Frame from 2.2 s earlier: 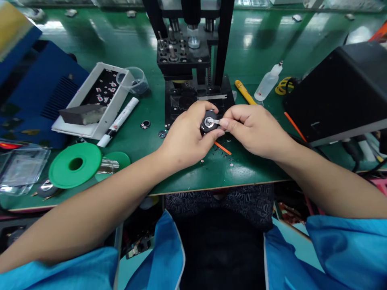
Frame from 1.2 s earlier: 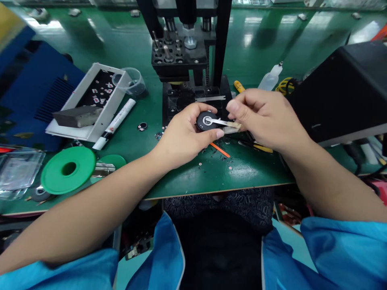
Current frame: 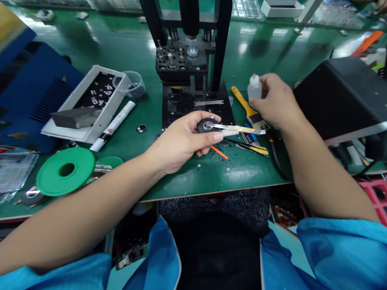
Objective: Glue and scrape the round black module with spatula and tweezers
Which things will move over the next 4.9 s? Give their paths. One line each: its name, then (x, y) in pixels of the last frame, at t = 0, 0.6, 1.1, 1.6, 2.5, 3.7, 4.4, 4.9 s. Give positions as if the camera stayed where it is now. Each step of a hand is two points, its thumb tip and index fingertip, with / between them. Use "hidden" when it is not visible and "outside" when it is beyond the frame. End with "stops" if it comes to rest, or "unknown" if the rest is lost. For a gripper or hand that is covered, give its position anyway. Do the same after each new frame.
thin metal spatula with tan handle: (237, 128) (240, 134) (240, 135) (241, 135) (240, 132) (218, 123) stops
translucent glue bottle: (255, 90) (232, 105) (231, 107) (233, 104) (257, 89) stops
left hand: (237, 144)/(220, 122) (238, 147)/(223, 128) (237, 148)/(223, 129) (238, 149)/(223, 129) (235, 146)/(221, 126) (220, 136)/(211, 115) (218, 135)/(212, 121) (216, 135)/(211, 121)
right hand: (248, 102)/(251, 86) (239, 106)/(229, 105) (238, 103)/(225, 106) (239, 108)/(228, 102) (248, 97)/(260, 85) (217, 128)/(223, 134) (214, 128)/(224, 136) (213, 128)/(225, 136)

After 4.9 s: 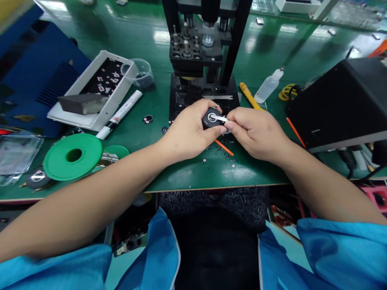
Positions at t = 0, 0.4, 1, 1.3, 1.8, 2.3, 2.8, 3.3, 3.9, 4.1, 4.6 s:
round black module: (212, 118) (212, 118) (213, 116) (215, 117) (218, 135) (220, 137) (224, 136) (204, 104) (209, 107) (209, 106) (211, 109)
thin metal spatula with tan handle: (223, 119) (223, 119) (229, 112) (237, 108) (229, 126) (225, 125) (235, 112) (243, 106) (236, 141) stops
black tweezers: (249, 142) (249, 142) (249, 142) (249, 142) (249, 142) (249, 142) (249, 142) (249, 142) (240, 130) (237, 126) (246, 109)
left hand: (223, 130)/(219, 116) (223, 130)/(219, 116) (225, 128)/(222, 113) (228, 131)/(223, 114) (233, 148)/(224, 136) (237, 153)/(227, 139) (238, 154)/(234, 135) (223, 116)/(211, 96) (228, 121)/(217, 99) (230, 121)/(216, 98) (228, 128)/(219, 102)
right hand: (221, 124)/(232, 132) (221, 123)/(232, 132) (225, 117)/(231, 127) (228, 115)/(228, 118) (225, 128)/(221, 138) (228, 130)/(223, 136) (230, 121)/(227, 128) (235, 113)/(240, 115) (240, 140)/(243, 142) (243, 133)/(244, 134) (238, 125)/(240, 126)

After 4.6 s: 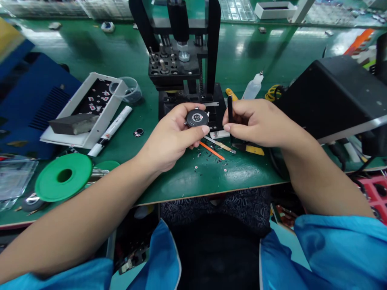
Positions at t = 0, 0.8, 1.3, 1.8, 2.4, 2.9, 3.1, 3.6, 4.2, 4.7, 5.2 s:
round black module: (197, 118) (206, 128) (207, 129) (207, 129) (207, 129) (207, 128) (207, 129) (204, 123) (205, 121) stops
black tweezers: (230, 114) (255, 113) (256, 114) (259, 112) (259, 111) (256, 114) (256, 113) (256, 101) (250, 100) (247, 101) (246, 101)
left hand: (214, 135)/(205, 111) (224, 148)/(215, 122) (224, 147)/(216, 124) (226, 148)/(216, 123) (225, 148)/(216, 124) (225, 146)/(216, 122) (226, 146)/(217, 123) (225, 142)/(213, 114) (222, 141)/(213, 107) (219, 144)/(216, 105) (220, 141)/(210, 106)
right hand: (226, 130)/(228, 131) (217, 126)/(218, 120) (218, 128)/(218, 124) (218, 126)/(218, 121) (219, 126)/(220, 121) (219, 127)/(218, 126) (220, 127)/(220, 125) (220, 113)/(227, 115) (224, 115)/(225, 114) (217, 113)/(226, 113) (220, 110)/(228, 111)

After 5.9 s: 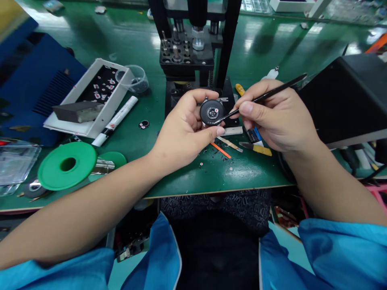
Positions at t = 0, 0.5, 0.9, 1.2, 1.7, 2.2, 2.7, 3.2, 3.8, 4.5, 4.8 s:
black tweezers: (261, 97) (268, 96) (263, 101) (267, 97) (269, 95) (266, 106) (264, 117) (260, 121) stops
left hand: (229, 136)/(216, 98) (231, 134)/(214, 96) (229, 133)/(212, 95) (228, 133)/(213, 96) (227, 136)/(216, 99) (233, 136)/(216, 99) (235, 128)/(219, 98) (236, 126)/(218, 99) (237, 125)/(217, 99) (235, 127)/(220, 96) (239, 127)/(216, 98)
right hand: (236, 107)/(241, 106) (239, 99)/(249, 105) (230, 114)/(241, 113) (234, 106)/(243, 107) (235, 103)/(241, 99) (228, 117)/(232, 105) (227, 126)/(223, 115) (226, 129)/(220, 119) (225, 129)/(221, 117) stops

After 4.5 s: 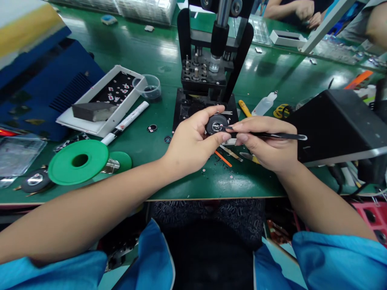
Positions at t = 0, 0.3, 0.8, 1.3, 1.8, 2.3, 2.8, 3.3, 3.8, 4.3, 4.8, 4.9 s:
round black module: (217, 125) (217, 124) (216, 125) (216, 125) (216, 125) (216, 125) (211, 118) (207, 114) (209, 117) (218, 131) stops
black tweezers: (263, 135) (261, 137) (255, 138) (253, 140) hidden (259, 137) (273, 121) (233, 144) (239, 167) stops
small grey scraper blade: (246, 155) (246, 155) (246, 155) (246, 155) (246, 155) (246, 155) (246, 155) (245, 155) (244, 155) (240, 146) (234, 134) (233, 136)
left hand: (240, 139)/(227, 111) (244, 139)/(224, 112) (242, 137)/(228, 112) (242, 140)/(226, 115) (246, 140)/(227, 119) (238, 141)/(223, 114) (233, 129)/(217, 106) (233, 130)/(213, 101) (240, 132)/(215, 104) (229, 150)/(223, 121) (227, 151)/(226, 123) (226, 151)/(226, 124)
right hand: (234, 138)/(233, 129) (232, 139)/(233, 130) (230, 137)/(229, 131) (230, 140)/(231, 131) (231, 140)/(232, 131) (235, 135)/(230, 130) (258, 112)/(247, 117) (231, 150)/(233, 149) (250, 159)/(249, 157) (245, 150)/(242, 152) (229, 136)/(234, 138) (230, 138)/(234, 140)

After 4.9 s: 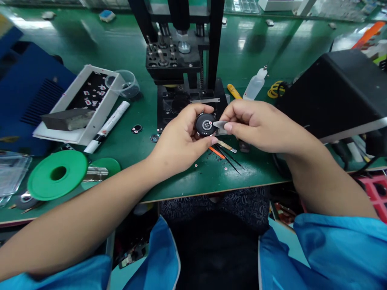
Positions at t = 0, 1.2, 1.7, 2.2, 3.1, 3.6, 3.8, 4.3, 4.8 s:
round black module: (206, 125) (207, 127) (208, 128) (210, 129) (211, 131) (210, 132) (211, 133) stops
small grey scraper blade: (220, 125) (213, 131) (214, 131) (213, 130) (215, 134) stops
left hand: (217, 143)/(213, 113) (209, 142)/(213, 117) (209, 142)/(215, 114) (214, 144)/(216, 121) (213, 146)/(218, 124) (214, 147)/(218, 126) (214, 148)/(219, 128) stops
right hand: (219, 128)/(224, 130) (217, 129)/(224, 135) (217, 130)/(227, 135) (217, 129)/(228, 135) (218, 134)/(227, 138) (213, 134)/(226, 140) (215, 135)/(228, 141) stops

